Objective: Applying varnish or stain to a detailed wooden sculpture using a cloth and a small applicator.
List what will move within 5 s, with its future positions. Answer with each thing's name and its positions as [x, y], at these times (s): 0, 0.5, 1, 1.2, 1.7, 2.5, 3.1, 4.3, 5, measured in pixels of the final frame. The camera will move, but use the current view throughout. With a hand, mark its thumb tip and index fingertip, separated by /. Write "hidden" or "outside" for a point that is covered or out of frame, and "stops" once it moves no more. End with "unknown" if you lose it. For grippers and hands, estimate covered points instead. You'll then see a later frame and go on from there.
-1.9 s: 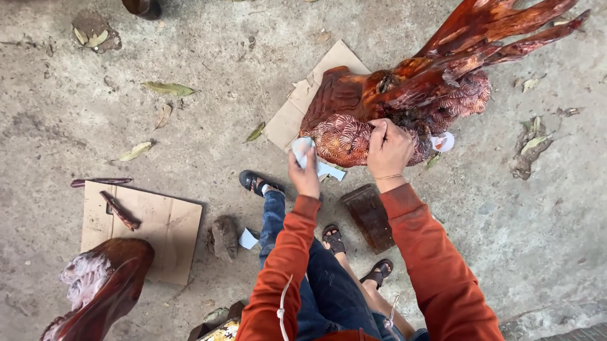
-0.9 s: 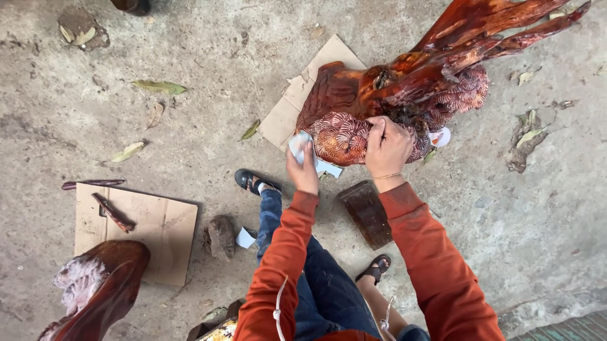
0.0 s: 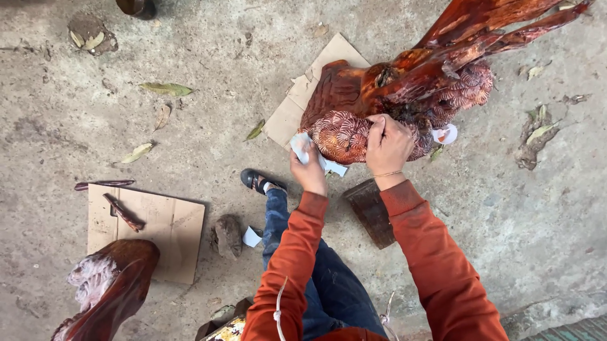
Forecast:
folded pale blue sandpaper: [301, 146] [299, 151] [298, 148] [294, 132] [297, 143] [294, 146] [300, 166] [299, 144] [309, 134]
left hand: [314, 142]/[303, 140] [310, 145]/[300, 142] [312, 142]/[299, 139] [305, 132]/[295, 131] [311, 138]/[302, 136] [307, 140]/[296, 140] [315, 156]/[303, 152] [312, 140]/[298, 138] [324, 132]/[312, 123]

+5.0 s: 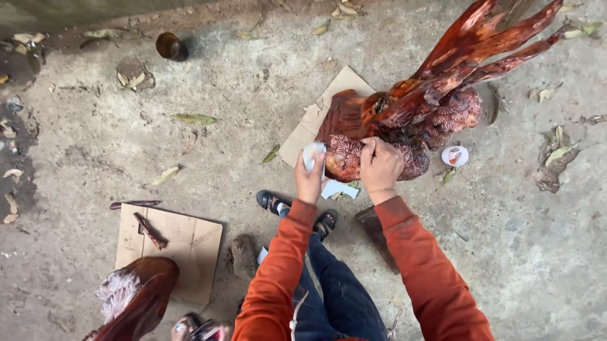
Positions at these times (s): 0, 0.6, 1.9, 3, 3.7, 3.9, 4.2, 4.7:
folded pale blue sandpaper: [313, 154] [320, 138] [320, 140] [329, 137] [315, 180] [313, 161] [312, 160] [300, 246]
left hand: [326, 152]/[316, 145] [328, 143]/[321, 142] [327, 146]/[316, 145] [331, 143]/[323, 143] [324, 175]/[313, 176] [324, 159]/[311, 158] [322, 158]/[307, 159] [307, 247]/[292, 239]
right hand: [374, 141]/[363, 143] [373, 141]/[362, 143] [372, 140]/[362, 142] [370, 140]/[362, 142] [370, 139]/[362, 141] [371, 139]/[363, 142] [372, 139]/[363, 142] [376, 163]/[382, 150]

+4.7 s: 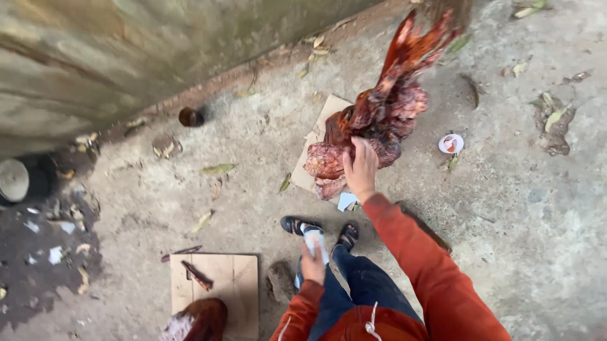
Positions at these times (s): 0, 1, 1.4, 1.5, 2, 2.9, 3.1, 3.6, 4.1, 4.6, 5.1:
folded pale blue sandpaper: [315, 243] [347, 170] [332, 151] [323, 160] [330, 174] [315, 167] [314, 167] [326, 172] [358, 168] [343, 175] [345, 176]
left hand: [319, 241]/[308, 240] [318, 184]/[324, 140] [318, 178]/[329, 146] [315, 175]/[329, 144] [351, 146]/[357, 141] [357, 144]/[367, 146] [358, 144]/[369, 145] [357, 143]/[367, 145] stops
right hand: [346, 155]/[349, 145] [333, 170]/[345, 173] [328, 155]/[333, 159] [324, 163]/[328, 167] [333, 169]/[337, 177] [323, 164]/[317, 168] [321, 164]/[316, 168] [332, 165]/[328, 171] [357, 163]/[355, 170] [346, 175]/[352, 173] [347, 166]/[350, 170]

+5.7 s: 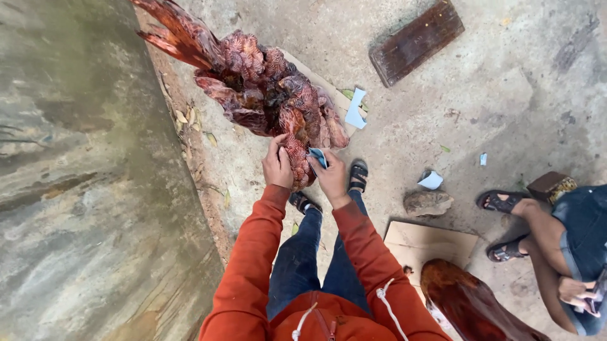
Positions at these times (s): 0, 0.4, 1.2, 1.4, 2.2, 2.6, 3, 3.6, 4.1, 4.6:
folded pale blue sandpaper: [318, 158] [313, 148] [310, 153] [285, 136] [293, 141] [297, 141] [298, 143] [281, 138] [291, 121] [307, 143]
left hand: [281, 150]/[287, 135] [281, 150]/[285, 134] [280, 152]/[279, 140] [278, 153]/[277, 144] [273, 161]/[281, 163] [272, 162]/[281, 165] [270, 167]/[277, 169] stops
right hand: [308, 157]/[312, 154] [299, 145]/[303, 141] [299, 151]/[303, 146] [283, 141]/[288, 137] [288, 143]/[293, 139] [289, 143]/[295, 142] [291, 148]/[296, 143] [285, 144]/[285, 141] [292, 121]/[292, 116] [306, 155]/[301, 133]

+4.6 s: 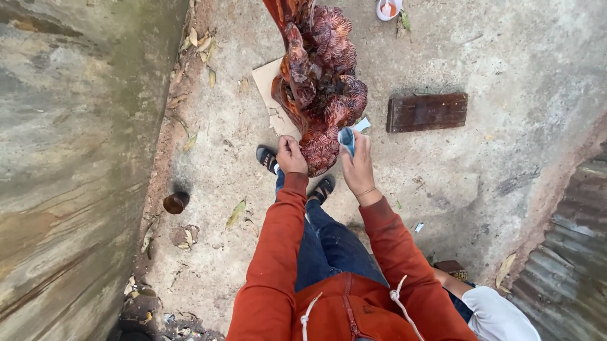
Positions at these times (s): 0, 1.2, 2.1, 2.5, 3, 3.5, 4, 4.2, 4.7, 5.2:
folded pale blue sandpaper: [347, 141] [349, 158] [326, 161] [323, 160] [347, 149] [330, 152] [337, 152] [333, 140] [335, 152] [336, 148]
right hand: [339, 151]/[348, 131] [342, 155]/[343, 145] [330, 173]/[323, 163] [330, 169]/[325, 166] [335, 152]/[343, 143] [323, 149]/[331, 150] [330, 142]/[337, 148] [327, 137]/[334, 142] [330, 144]/[336, 147] [332, 141]/[337, 145]

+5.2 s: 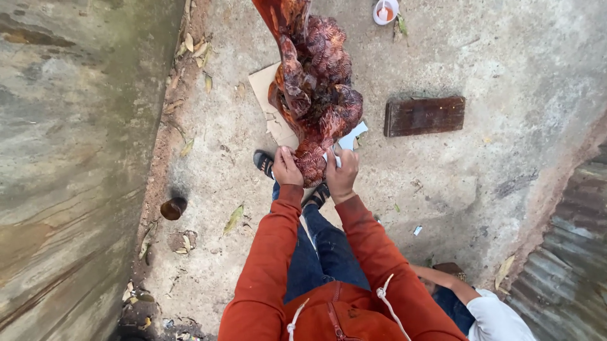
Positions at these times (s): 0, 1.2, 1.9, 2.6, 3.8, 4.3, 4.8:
folded pale blue sandpaper: [333, 157] [338, 149] [342, 157] [342, 155] [323, 166] [324, 179] [314, 180]
left hand: [283, 148]/[293, 155] [283, 145]/[293, 152] [283, 146]/[293, 153] [282, 146]/[292, 153] [282, 146]/[291, 153] [281, 144]/[291, 152] [324, 140]/[322, 136]
right hand: [328, 151]/[334, 154] [336, 143]/[342, 142] [335, 149]/[338, 149] [336, 148]/[340, 149] [318, 160]/[322, 162] [321, 169]/[325, 170] [313, 173]/[317, 174]

